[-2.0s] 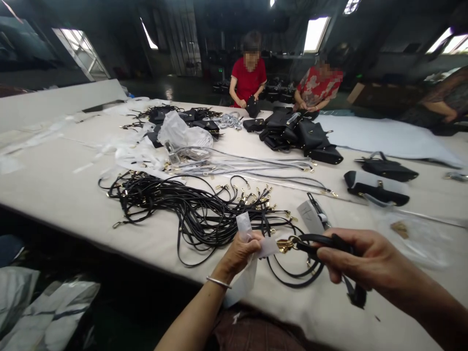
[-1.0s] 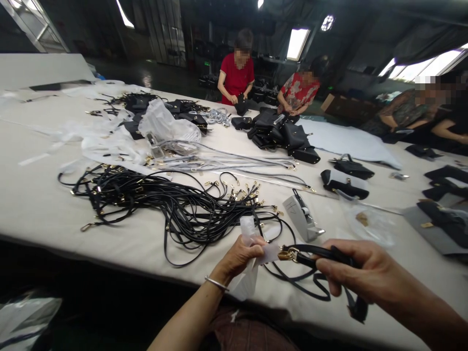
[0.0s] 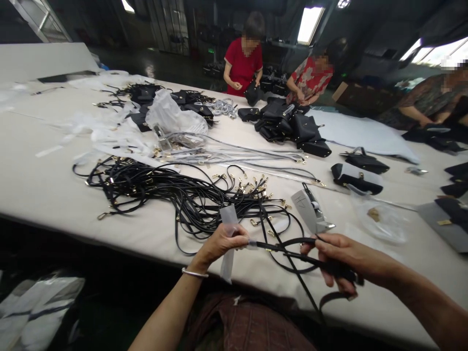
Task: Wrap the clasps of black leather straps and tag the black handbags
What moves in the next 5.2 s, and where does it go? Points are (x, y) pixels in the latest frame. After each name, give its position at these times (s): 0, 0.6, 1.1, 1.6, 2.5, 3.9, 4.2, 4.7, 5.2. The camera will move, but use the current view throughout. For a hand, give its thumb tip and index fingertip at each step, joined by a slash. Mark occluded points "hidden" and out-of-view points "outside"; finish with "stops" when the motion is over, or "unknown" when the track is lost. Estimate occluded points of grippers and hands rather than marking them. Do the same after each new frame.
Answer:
black leather strap with gold clasps: (314, 255) (321, 236) (359, 235) (422, 267) (449, 297) (372, 293) (375, 286) (352, 263) (379, 274)
long translucent plastic sleeve: (230, 244) (248, 246) (295, 250) (366, 263) outside (331, 337) (336, 319) (319, 277) (335, 264)
left hand: (251, 242)/(250, 244) (272, 249)/(275, 246) (320, 244)/(318, 256) (413, 287)/(382, 274) (417, 337)/(388, 314) (349, 313)/(326, 300) (367, 304)/(336, 288) (362, 293)/(328, 276) (374, 280)/(341, 256)
right hand: (310, 242)/(305, 254) (313, 240)/(326, 252) (360, 240)/(363, 242) (447, 282)/(437, 278) outside/(453, 291) (399, 289)/(402, 290) (398, 291)/(402, 296) (361, 275)/(345, 269) (354, 260)/(356, 270)

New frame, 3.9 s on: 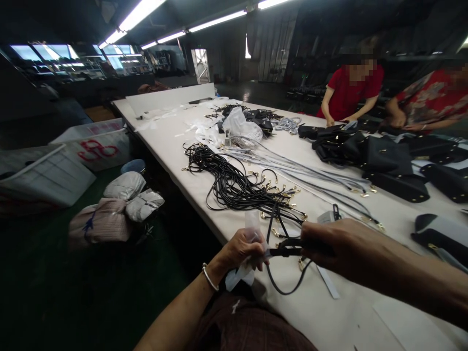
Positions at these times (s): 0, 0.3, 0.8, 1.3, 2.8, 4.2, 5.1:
black leather strap with gold clasps: (291, 248) (295, 244) (293, 232) (306, 242) (306, 238) (311, 245) (325, 237)
long translucent plastic sleeve: (249, 255) (258, 249) (265, 229) (277, 223) (263, 243) (267, 233) (278, 230)
left hand: (267, 250)/(262, 245) (282, 250)/(274, 244) (287, 249)/(275, 237) (295, 238)/(288, 225) (284, 248)/(285, 247) (284, 229)/(280, 234) (281, 205)/(289, 226)
right hand: (307, 246)/(311, 250) (305, 246)/(305, 250) (290, 234)/(286, 233) (290, 222)/(295, 239) (302, 241)/(311, 246) (321, 240)/(314, 246) (322, 209)/(324, 212)

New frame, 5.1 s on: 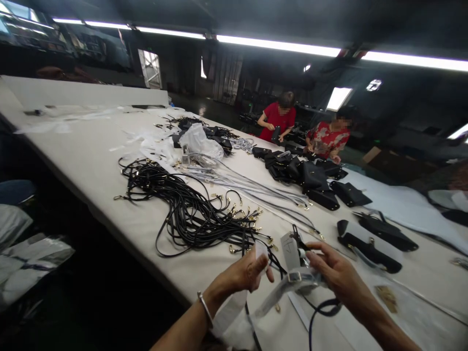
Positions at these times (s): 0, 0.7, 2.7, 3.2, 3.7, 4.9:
black leather strap with gold clasps: (311, 285) (313, 301) hidden hidden (286, 289) (288, 303)
long translucent plastic sleeve: (263, 288) (288, 276) (262, 304) (255, 301) (262, 295) (276, 299)
left hand: (265, 254)/(273, 275) (287, 274)/(274, 269) (256, 266)/(263, 282) (254, 268)/(258, 281) (266, 281)/(268, 284) (286, 282)/(286, 282)
right hand: (304, 251)/(300, 248) (287, 266)/(291, 276) unknown

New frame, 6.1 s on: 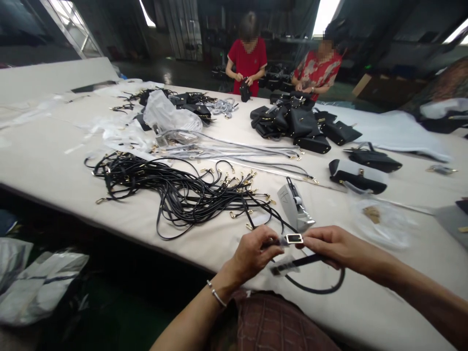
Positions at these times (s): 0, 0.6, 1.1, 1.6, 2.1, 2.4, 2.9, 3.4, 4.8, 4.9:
black leather strap with gold clasps: (300, 253) (289, 251) (282, 243) (279, 242) (280, 237) (276, 237) (280, 239) (287, 232) (294, 194) (298, 194)
long translucent plastic sleeve: (276, 255) (264, 260) (256, 253) (251, 259) (254, 255) (250, 258) (253, 251) hidden (270, 202) (273, 202)
left hand: (280, 247)/(276, 244) (276, 245)/(286, 258) (283, 234)/(275, 224) (270, 229)/(272, 232) (264, 222)/(266, 228) (264, 216)/(265, 223) (276, 221)/(278, 222) (282, 211)/(293, 208) (270, 215)/(270, 212) (272, 216)/(272, 216)
right hand: (299, 241)/(309, 257) (291, 244)/(292, 252) (282, 227)/(283, 242) (286, 234)/(284, 240) (276, 216)/(274, 227) (277, 226)/(277, 238) (280, 229)/(276, 233) (295, 230)/(290, 228) (298, 179)/(294, 183) (302, 181)/(299, 185)

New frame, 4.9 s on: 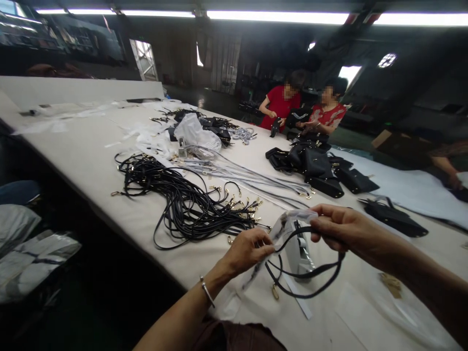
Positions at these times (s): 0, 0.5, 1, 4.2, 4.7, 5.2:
black leather strap with gold clasps: (303, 232) (304, 254) (302, 310) hidden hidden outside
long translucent plastic sleeve: (276, 234) (291, 251) (289, 303) hidden hidden hidden
left hand: (273, 250)/(274, 249) (286, 268)/(290, 273) (287, 328)/(296, 337) unknown
right hand: (308, 219)/(305, 223) (308, 248)/(307, 250) (308, 289)/(302, 285) unknown

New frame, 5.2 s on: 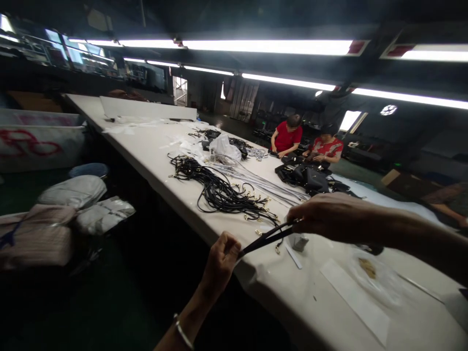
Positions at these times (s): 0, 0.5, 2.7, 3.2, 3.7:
black leather strap with gold clasps: (249, 250) (235, 265) hidden (244, 178) (252, 181)
long translucent plastic sleeve: (235, 259) (231, 269) hidden (244, 178) (252, 181)
left hand: (240, 242)/(239, 249) (275, 203)/(267, 209) unknown

